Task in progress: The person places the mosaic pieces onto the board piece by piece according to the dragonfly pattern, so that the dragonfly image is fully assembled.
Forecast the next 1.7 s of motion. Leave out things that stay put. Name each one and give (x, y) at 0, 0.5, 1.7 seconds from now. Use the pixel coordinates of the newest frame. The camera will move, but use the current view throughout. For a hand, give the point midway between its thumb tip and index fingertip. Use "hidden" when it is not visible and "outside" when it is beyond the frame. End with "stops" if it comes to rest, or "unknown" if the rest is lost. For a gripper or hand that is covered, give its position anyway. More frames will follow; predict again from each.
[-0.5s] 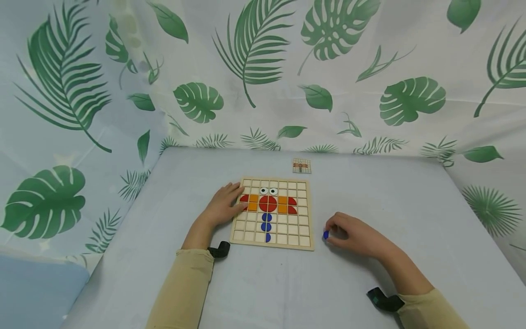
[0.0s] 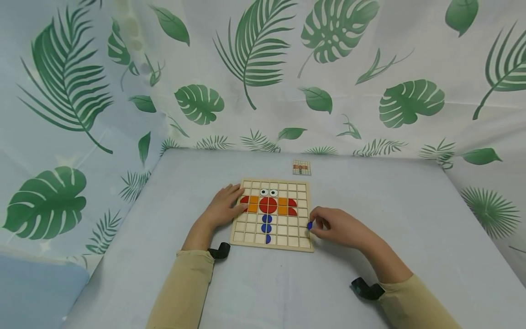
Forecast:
blue semicircle mosaic piece: (310, 226) (287, 221) (262, 236)
right hand: (319, 228) (296, 223) (270, 237)

